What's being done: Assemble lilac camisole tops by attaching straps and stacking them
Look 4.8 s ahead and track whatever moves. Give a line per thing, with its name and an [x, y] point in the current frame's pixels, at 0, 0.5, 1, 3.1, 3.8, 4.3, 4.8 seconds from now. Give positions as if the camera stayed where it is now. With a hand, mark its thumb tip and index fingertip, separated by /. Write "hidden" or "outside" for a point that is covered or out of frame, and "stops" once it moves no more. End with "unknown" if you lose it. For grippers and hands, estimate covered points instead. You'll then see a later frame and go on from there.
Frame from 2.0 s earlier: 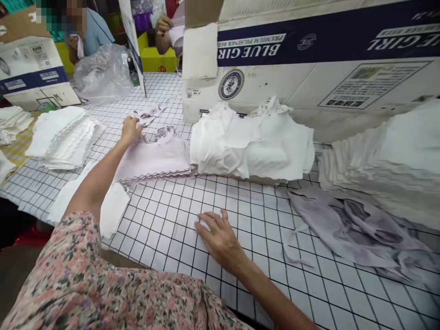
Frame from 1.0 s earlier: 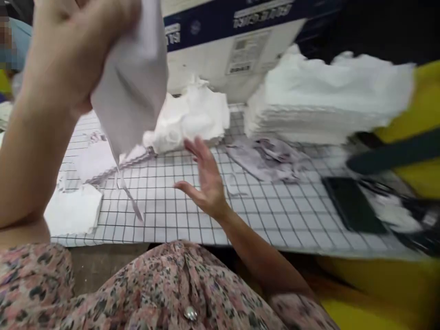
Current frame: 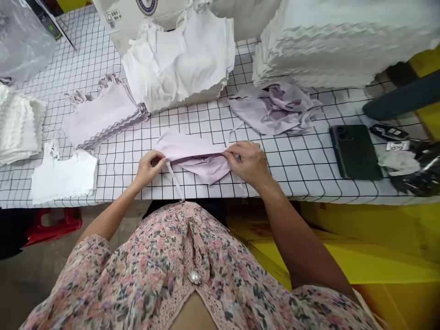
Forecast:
lilac camisole top: [197, 156] [206, 154] [192, 150] outside [186, 140] [192, 178] [188, 179]
left hand: [166, 159]/[164, 161] [180, 166]/[171, 163] [175, 129]/[185, 139] outside [138, 148]/[140, 149] [160, 183]/[164, 170] [138, 116]/[140, 111]

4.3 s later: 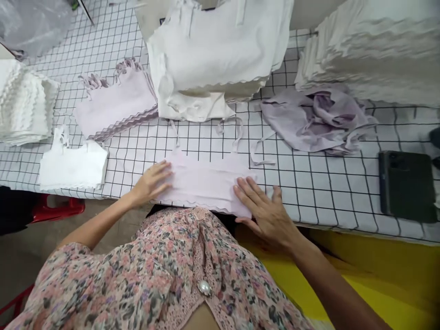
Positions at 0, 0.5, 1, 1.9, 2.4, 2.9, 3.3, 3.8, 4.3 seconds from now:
white camisole top: [192, 105] [192, 105] [193, 106] [199, 132] [225, 111] [216, 129] [225, 135] [212, 133] [208, 126]
left hand: [170, 185]/[176, 172] [155, 109]/[157, 104] [161, 113]/[155, 114] [165, 145]/[167, 146] [179, 138]/[173, 110] [144, 155]/[127, 152] [149, 134]/[150, 125] [148, 124]/[143, 127] [144, 144]/[146, 146]
right hand: [229, 213]/[229, 184] [225, 126]/[220, 127] [217, 102]/[220, 108] [234, 136]/[233, 138] [281, 83]/[283, 77] [322, 71]/[314, 61] [328, 102]/[334, 94] [295, 103]/[294, 105] [272, 133]/[273, 133]

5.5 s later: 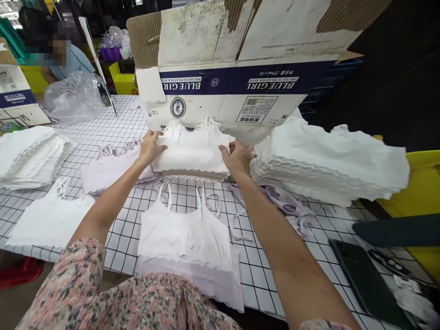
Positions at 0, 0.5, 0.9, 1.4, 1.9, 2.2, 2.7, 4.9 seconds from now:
white camisole top: [184, 237] [184, 237] [184, 237] [184, 237] [184, 237] [184, 237] [184, 237] [196, 139]
white camisole top: [192, 149] [196, 146] [196, 146] [193, 147] [197, 142] [200, 142] [200, 142] hidden
left hand: [164, 147]/[162, 138] [165, 136]/[164, 135] [163, 145]/[158, 142] [157, 142]/[155, 134] [174, 140]/[174, 129] [184, 149]/[179, 133] [150, 205]/[148, 203] [161, 142]/[156, 137]
right hand: [221, 147]/[225, 150] [225, 140]/[226, 143] [228, 140]/[228, 144] [226, 139]/[227, 142] [219, 139]/[222, 131] [201, 147]/[213, 133] [246, 221]/[245, 222] [227, 145]/[230, 143]

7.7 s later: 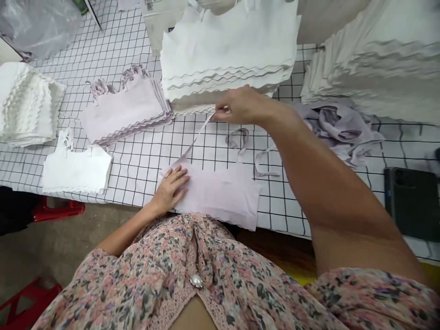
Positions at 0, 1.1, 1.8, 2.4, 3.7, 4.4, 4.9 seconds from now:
left hand: [187, 187]/[192, 176] [199, 150]/[205, 157] [198, 164]/[196, 169] [185, 182]/[181, 178] [191, 179]/[188, 183] stops

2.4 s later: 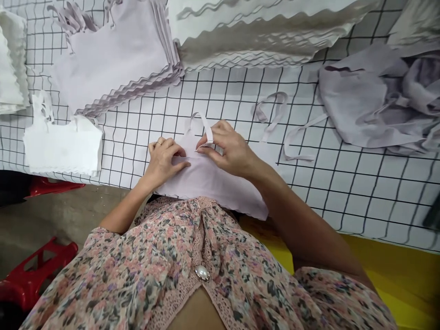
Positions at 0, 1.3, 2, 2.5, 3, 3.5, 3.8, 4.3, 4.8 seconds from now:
lilac camisole top: [213, 179] [214, 183] [215, 183] [214, 183] [211, 178] [207, 177] [213, 176] [233, 173] [222, 179]
left hand: [188, 164]/[183, 158] [195, 161]/[191, 165] [193, 161]/[191, 164] [193, 161]/[190, 164] [192, 164]/[185, 165] [187, 155]/[187, 153] [186, 130]/[189, 127] [254, 135]/[251, 142] [280, 143]/[294, 152]
right hand: [198, 148]/[198, 151] [195, 153]/[196, 158] [197, 155]/[197, 160] [192, 155]/[193, 158] [194, 135]/[183, 121] [204, 155]/[191, 143] [217, 158]/[211, 142] [330, 77]/[328, 91] [273, 168]/[270, 175]

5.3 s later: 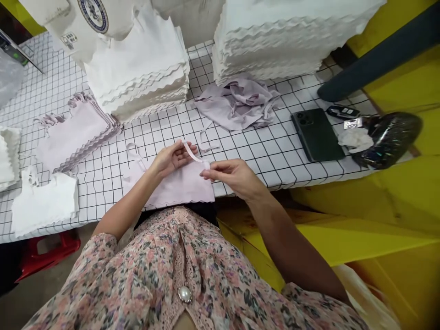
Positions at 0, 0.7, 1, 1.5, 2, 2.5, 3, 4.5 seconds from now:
left hand: [182, 141]/[189, 146] [185, 171]/[181, 166] [182, 178]/[178, 175] [184, 177]/[184, 178] [184, 178]/[185, 180] [183, 179]/[181, 186] [185, 179]/[184, 183] [180, 178]/[179, 164]
right hand: [201, 176]/[208, 181] [203, 141]/[209, 143] [190, 156]/[194, 159] [184, 169]/[189, 173] [184, 170]/[190, 174] [182, 170]/[188, 175] [184, 172]/[190, 176] [198, 133]/[195, 136]

